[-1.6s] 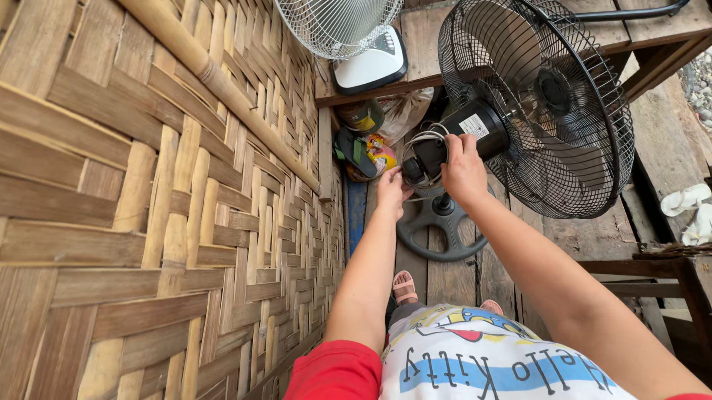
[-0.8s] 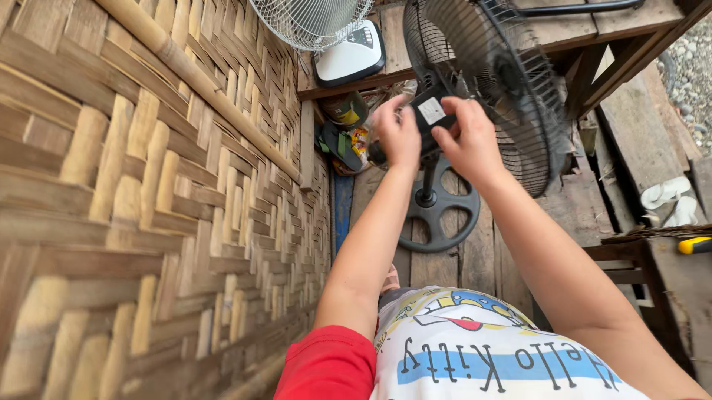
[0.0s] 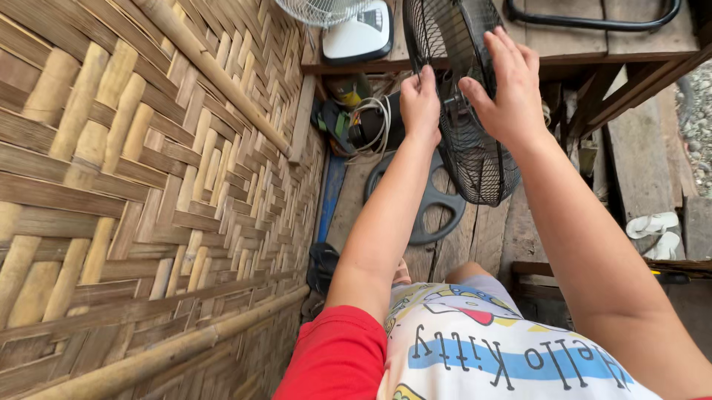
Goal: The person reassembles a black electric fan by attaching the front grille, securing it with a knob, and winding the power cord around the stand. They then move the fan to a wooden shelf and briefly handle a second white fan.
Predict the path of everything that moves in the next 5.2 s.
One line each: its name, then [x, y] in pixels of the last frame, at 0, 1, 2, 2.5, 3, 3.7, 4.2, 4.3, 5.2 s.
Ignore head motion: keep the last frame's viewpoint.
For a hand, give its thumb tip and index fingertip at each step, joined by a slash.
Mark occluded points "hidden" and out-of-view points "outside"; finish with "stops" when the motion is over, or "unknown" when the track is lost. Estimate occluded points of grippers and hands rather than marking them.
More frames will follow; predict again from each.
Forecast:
black pedestal fan: [451, 106] [404, 135] [350, 136] [345, 137] [350, 135] [340, 165] stops
left hand: [426, 69]/[427, 77] [362, 85]/[373, 85] [313, 100]/[327, 107] [296, 102]/[302, 110] [347, 111]/[307, 91] [499, 49]/[500, 33] [486, 7]/outside [490, 1]/outside outside
right hand: [464, 87]/[490, 37] [419, 108]/[427, 55] [332, 150]/[333, 109] [317, 182]/[310, 132] [393, 136]/[383, 97] [522, 50]/[515, 28] outside outside outside

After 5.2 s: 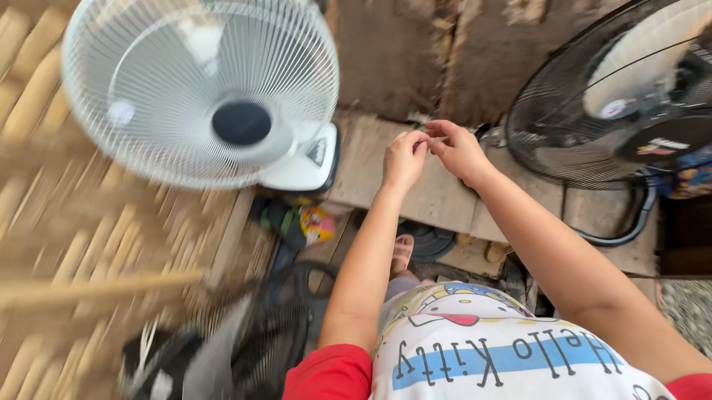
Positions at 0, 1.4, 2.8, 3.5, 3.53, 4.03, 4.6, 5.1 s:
black fan with tubular stand: [623, 111] [643, 100] [629, 101] [628, 107] [628, 109] [595, 137] [546, 152] [530, 164]
left hand: [423, 143]/[426, 138] outside [521, 70]/[521, 63] [492, 91]/[502, 97] [491, 89]/[502, 96] [457, 70]/[471, 83] [458, 32]/[464, 38] [515, 34]/[503, 26]
right hand: [428, 141]/[427, 125] outside outside outside outside outside outside/[702, 209] [671, 198]/[650, 189]

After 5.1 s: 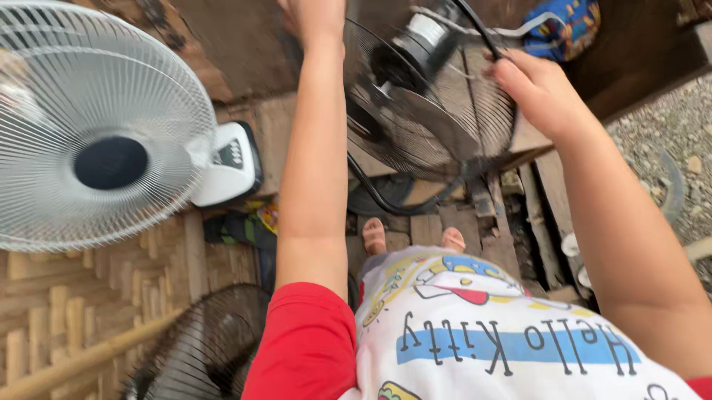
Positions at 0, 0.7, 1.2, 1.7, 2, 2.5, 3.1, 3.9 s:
black fan with tubular stand: [417, 83] [405, 82] [436, 74] [469, 59] [468, 61] [461, 66] [489, 58] [341, 141]
light gray power cord: [506, 30] [506, 30] [481, 56] [422, 66] [422, 65] [436, 45] [424, 71] [426, 75]
left hand: outside [506, 21]/[499, 8] [503, 22]/[504, 4] [443, 28]/outside [438, 34]/outside [417, 40]/[404, 5] [444, 33]/[433, 12] [390, 118]/[383, 124]
right hand: [501, 68]/[493, 65] [501, 75]/[491, 32] [492, 18]/[476, 19] [453, 28]/[451, 26] [453, 11]/[451, 12] outside outside [476, 7]/[458, 1]

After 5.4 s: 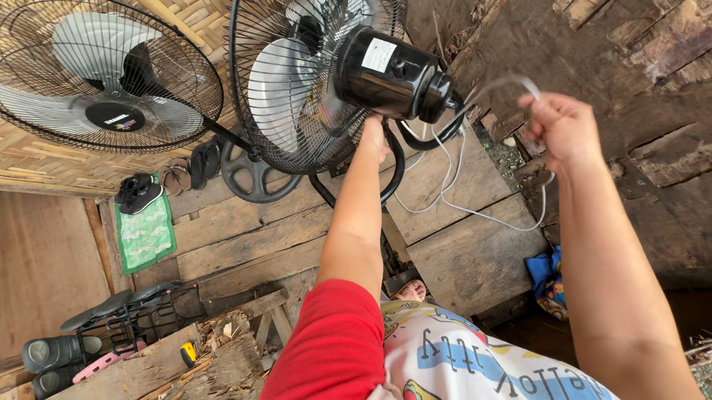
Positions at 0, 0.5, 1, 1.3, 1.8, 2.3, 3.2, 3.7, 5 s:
black fan with tubular stand: [334, 78] [341, 71] [333, 61] [333, 55] [334, 46] [337, 42] [339, 61] [351, 81] [357, 100]
light gray power cord: [489, 156] [543, 129] [501, 94] [485, 89] [482, 125] [475, 129] [539, 81] [536, 143] [522, 237]
left hand: [381, 106]/[389, 112] [380, 109]/[389, 116] [381, 111]/[388, 118] [382, 116]/[388, 120] [373, 130]/[378, 131] [377, 125]/[383, 129] [382, 109]/[392, 116] [395, 116]/[395, 118] [478, 273]/[484, 283]
right hand: [537, 94]/[527, 95] outside [508, 83]/[536, 35] [481, 91]/[483, 65] [445, 117]/[437, 99] [430, 115]/[432, 100] outside [543, 85]/[528, 75] [546, 181]/[540, 162]

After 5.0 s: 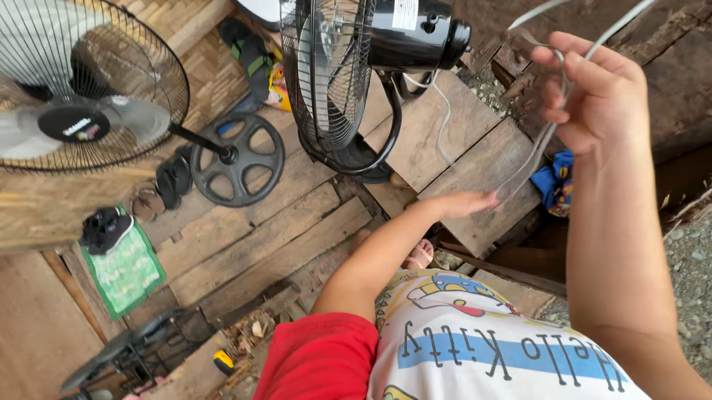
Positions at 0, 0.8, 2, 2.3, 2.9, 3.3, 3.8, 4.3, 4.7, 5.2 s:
light gray power cord: [540, 139] [523, 182] [528, 99] [495, 74] [485, 139] [478, 125] [495, 98] [486, 118] [491, 122] [490, 97]
left hand: [496, 196]/[501, 208] [486, 206]/[484, 204] [459, 92]/[458, 105] [395, 39]/[412, 33] [473, 85]/[484, 79] [472, 75]/[483, 76] [480, 99]/[479, 101] [468, 99]/[463, 102] [483, 92]/[478, 97] [454, 47]/[454, 69]
right hand: [571, 56]/[559, 41] [595, 65]/[596, 83] [564, 23]/[561, 22] [520, 100]/[521, 95] [475, 128]/[477, 121] [478, 77]/[477, 64] [525, 42]/[527, 48] [499, 100]/[495, 101] [502, 90]/[498, 63] [532, 78]/[530, 85]

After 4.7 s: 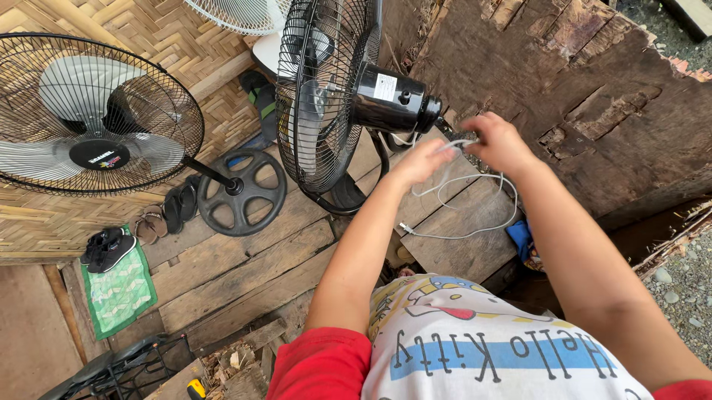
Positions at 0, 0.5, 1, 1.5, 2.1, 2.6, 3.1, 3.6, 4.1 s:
light gray power cord: [462, 178] [460, 156] [445, 136] [471, 143] [429, 126] [445, 122] [444, 110] [429, 108] [420, 114]
left hand: [455, 151]/[452, 155] [422, 116]/[422, 134] [464, 135]/[469, 142] [458, 140]/[456, 153] [386, 115]/[404, 122] [445, 119]/[451, 132] [437, 111]/[443, 118] [407, 105]/[397, 88] [423, 138]/[406, 132]
right hand: [470, 151]/[466, 129] [501, 141]/[500, 147] [451, 193]/[451, 187] [491, 137]/[486, 124] [496, 169]/[485, 162] [444, 171]/[439, 152] [451, 121]/[440, 95] [429, 84]/[427, 76] [444, 110]/[441, 109]

